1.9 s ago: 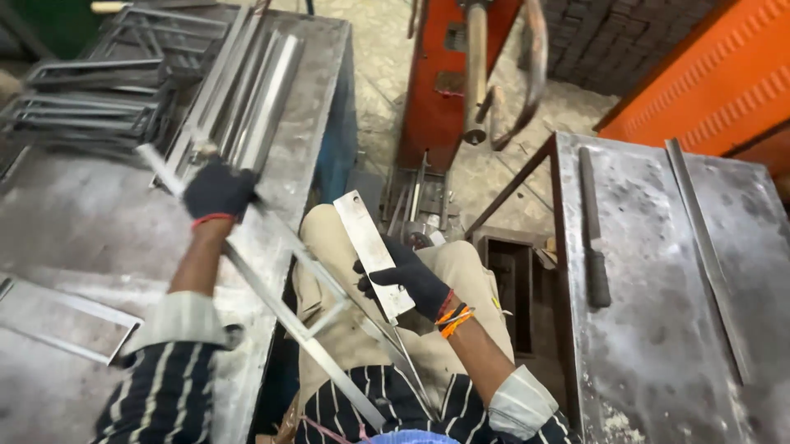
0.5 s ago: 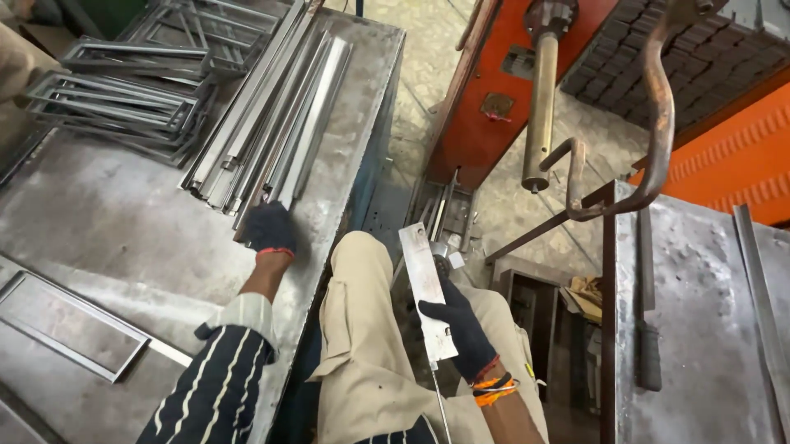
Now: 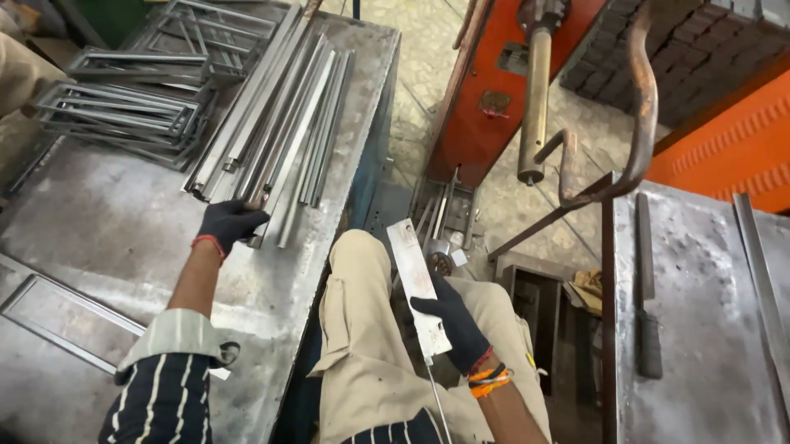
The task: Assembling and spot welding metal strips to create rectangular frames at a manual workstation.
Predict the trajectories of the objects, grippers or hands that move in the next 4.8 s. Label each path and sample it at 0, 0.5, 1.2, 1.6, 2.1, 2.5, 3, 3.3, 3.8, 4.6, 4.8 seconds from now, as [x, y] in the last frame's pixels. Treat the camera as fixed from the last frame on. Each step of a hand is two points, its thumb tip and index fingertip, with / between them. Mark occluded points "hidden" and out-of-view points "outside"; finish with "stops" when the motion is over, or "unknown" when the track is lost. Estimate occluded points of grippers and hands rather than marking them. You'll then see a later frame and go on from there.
flat metal jig plate with thin rod: [417, 287] [423, 283] [424, 210] [445, 199] [345, 250] [322, 281] [376, 259] [398, 254] [437, 266] [571, 277] [583, 285]
long metal strip: [296, 138] [330, 218] [441, 138] [469, 196] [357, 360] [303, 381] [384, 337] [421, 331] [496, 342] [642, 366] [647, 366]
rectangular metal frame with long rail: [72, 323] [72, 323] [72, 323] [72, 323] [72, 323] [72, 323] [198, 329] [204, 318] [381, 209] [593, 295] [610, 303]
left hand: [264, 216]/[260, 211] [320, 267]/[331, 256] [400, 256]/[411, 274] [400, 259]/[412, 262] [308, 211]/[331, 222] [224, 267]/[224, 273] [232, 302]/[231, 299] [238, 283]/[232, 277] [352, 149]/[354, 124] [510, 267]/[504, 224] [517, 280]/[512, 221]
right hand: [414, 301]/[410, 272] [421, 298]/[415, 273] [420, 238]/[442, 225] [440, 229]/[461, 218] [388, 310]/[360, 301] [369, 308]/[349, 341] [415, 293]/[385, 327] [432, 295]/[399, 327] [455, 314]/[417, 330] [562, 377]/[523, 356] [576, 388]/[551, 345]

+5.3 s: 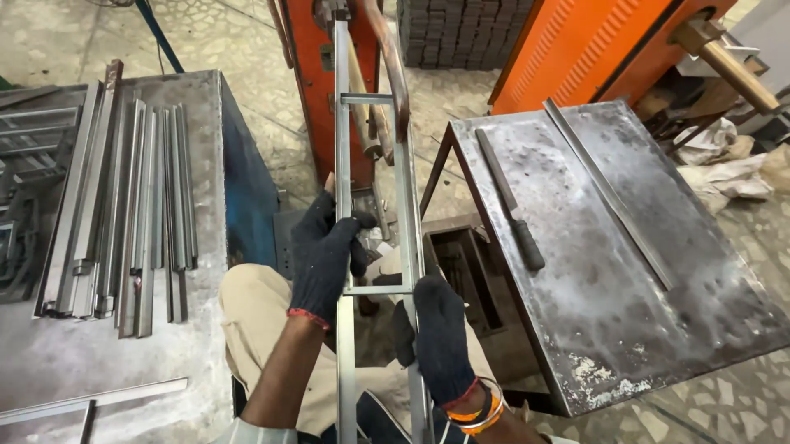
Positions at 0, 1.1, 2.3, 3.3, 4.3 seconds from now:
flat metal jig plate with thin rod: [413, 210] [406, 182] [408, 166] hidden hidden
long metal strip: [407, 228] [401, 194] [403, 173] [396, 242] [393, 247]
rectangular metal frame with long rail: [373, 195] [365, 123] [360, 125] [349, 241] [350, 274]
left hand: [352, 221]/[333, 176] [350, 186]/[349, 158] [357, 158]/[360, 137] [340, 246]/[339, 210] [333, 268]/[332, 229]
right hand: [425, 279]/[401, 309] [415, 240]/[403, 227] [420, 213]/[409, 234] [399, 322]/[397, 293] [384, 351]/[383, 313]

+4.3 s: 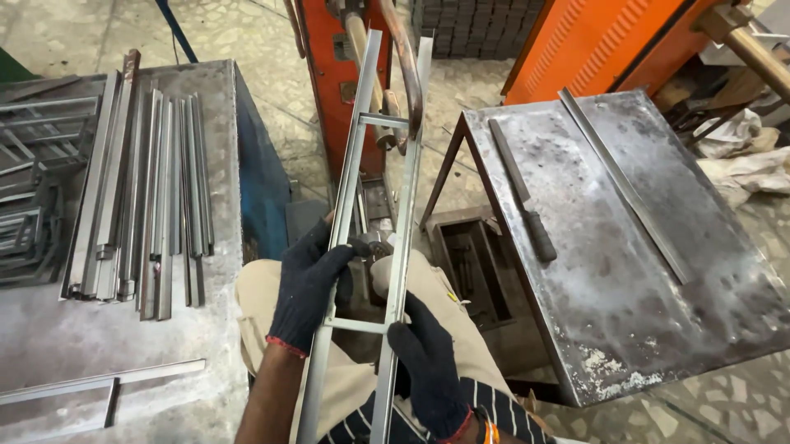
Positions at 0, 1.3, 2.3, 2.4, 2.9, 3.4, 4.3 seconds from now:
flat metal jig plate with thin rod: hidden [384, 199] [324, 202] [332, 204] [352, 269] [320, 274] [273, 283]
long metal strip: [404, 228] [390, 231] [331, 222] [331, 225] [337, 263] [315, 292] [130, 365]
rectangular metal frame with long rail: [370, 222] [354, 199] [294, 208] [298, 210] [310, 254] [275, 272] [103, 398]
left hand: [345, 247]/[344, 209] [332, 225]/[336, 212] [288, 235]/[282, 206] [290, 242]/[280, 209] [311, 294]/[296, 268] [287, 150]/[234, 135] [12, 320]/outside
right hand: [394, 329]/[393, 293] [379, 244]/[367, 236] [333, 234]/[355, 249] [337, 247]/[359, 258] [319, 178]/[335, 179] [289, 204]/[294, 206] [268, 314]/[264, 305]

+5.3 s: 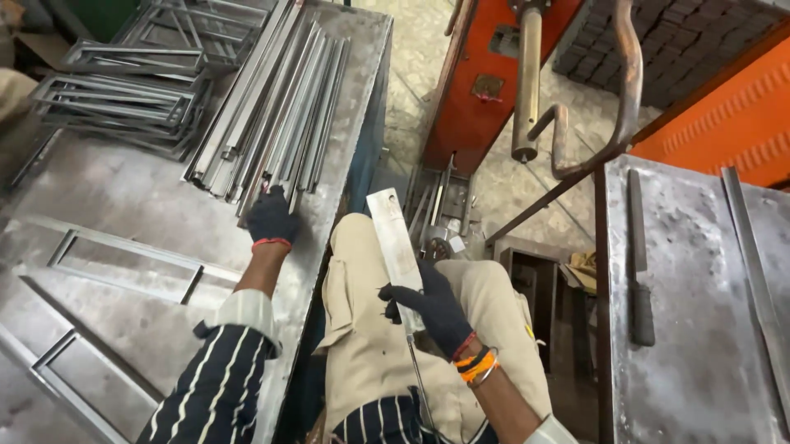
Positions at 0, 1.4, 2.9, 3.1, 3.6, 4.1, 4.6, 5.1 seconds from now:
flat metal jig plate with thin rod: [396, 257] [399, 233] [406, 235] [410, 224] [430, 183] [502, 142] [399, 200] [348, 202]
long metal strip: [294, 117] [298, 127] [330, 177] [338, 172] [416, 82] [475, 149] [379, 200] [342, 215]
left hand: [289, 213]/[277, 198] [289, 215]/[269, 199] [331, 226]/[316, 211] [343, 190]/[353, 199] [395, 185]/[399, 211] [425, 247]/[426, 259] [362, 150]/[381, 163] [294, 168]/[322, 195]
right hand: [392, 291]/[390, 279] [398, 252]/[392, 244] [403, 256]/[397, 238] [410, 241]/[406, 221] [423, 213]/[445, 206] [477, 181]/[501, 165] [419, 244]/[413, 229] [389, 236]/[355, 272]

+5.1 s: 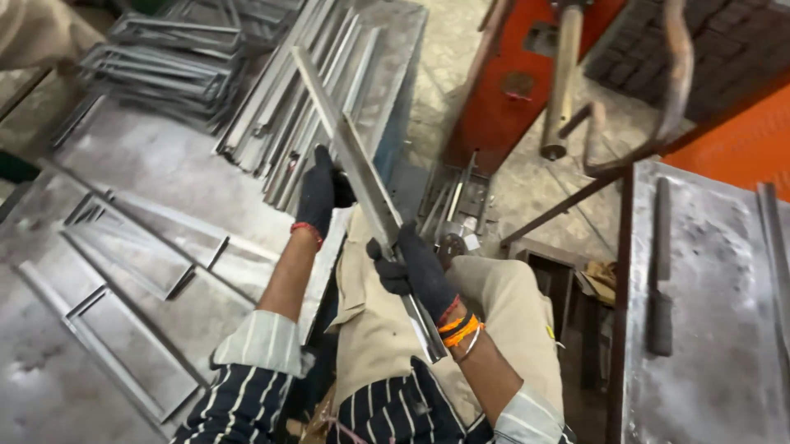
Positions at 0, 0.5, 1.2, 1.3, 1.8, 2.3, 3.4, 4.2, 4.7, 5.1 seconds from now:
flat metal jig plate with thin rod: [372, 185] [382, 204] [408, 195] [412, 196] [457, 196] [559, 224] [603, 254] hidden hidden hidden
long metal strip: [364, 197] [375, 216] [425, 214] [440, 223] [499, 239] [617, 282] [698, 288] [709, 212] [681, 172] [693, 229]
rectangular metal frame with long rail: [130, 244] [142, 248] [320, 149] [351, 148] [450, 198] [605, 247] [673, 253] [727, 156] [686, 124] [707, 182]
left hand: [319, 149]/[345, 178] [196, 270]/[200, 259] [293, 68]/[286, 24] [317, 69]/[315, 31] [397, 112]/[395, 71] [503, 209]/[505, 180] [537, 237]/[537, 180] [588, 142]/[588, 147] [598, 103]/[603, 100] [579, 153]/[582, 155]
right hand: [408, 221]/[373, 255] [413, 239]/[387, 262] [430, 247]/[395, 272] [435, 254]/[396, 274] [473, 264]/[458, 287] [553, 325]/[522, 306] [580, 343]/[544, 354] [636, 247]/[596, 260] [635, 199]/[608, 224] [626, 259]/[587, 264]

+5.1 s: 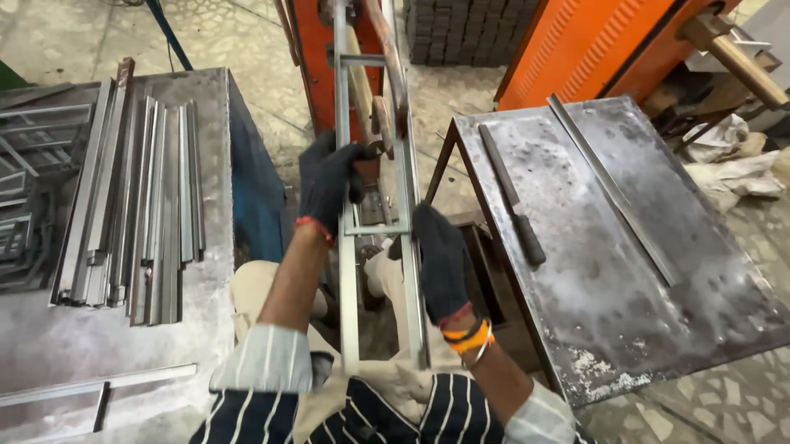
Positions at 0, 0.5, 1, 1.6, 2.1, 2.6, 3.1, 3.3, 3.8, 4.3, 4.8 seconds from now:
flat metal jig plate with thin rod: hidden hidden hidden [348, 190] [236, 323] [183, 293] [273, 241] [286, 250] [272, 280] [279, 217] [287, 177]
long metal strip: [405, 179] [412, 254] [410, 269] [335, 237] [84, 378] outside outside outside hidden hidden hidden
rectangular metal frame with long rail: [373, 146] [378, 218] [378, 252] [297, 212] [21, 385] outside outside outside hidden hidden hidden
long metal strip: hidden hidden hidden hidden hidden hidden [159, 203] [161, 214] [203, 267] [228, 129] [272, 163]
left hand: [356, 149]/[362, 149] [358, 205]/[364, 199] [360, 239]/[371, 238] [301, 199]/[304, 192] [108, 352]/[96, 365] outside [165, 304]/[162, 305] [173, 316]/[167, 318] [214, 284]/[223, 277] [272, 249]/[295, 269] [298, 285]/[313, 293]
right hand: [420, 216]/[401, 234] [419, 293]/[414, 268] [415, 333]/[412, 308] [355, 250]/[342, 238] [263, 316]/[269, 344] [221, 329]/[206, 321] [274, 264]/[271, 262] [287, 272]/[281, 264] [275, 299]/[271, 296] [283, 248]/[298, 230] [287, 215]/[296, 194]

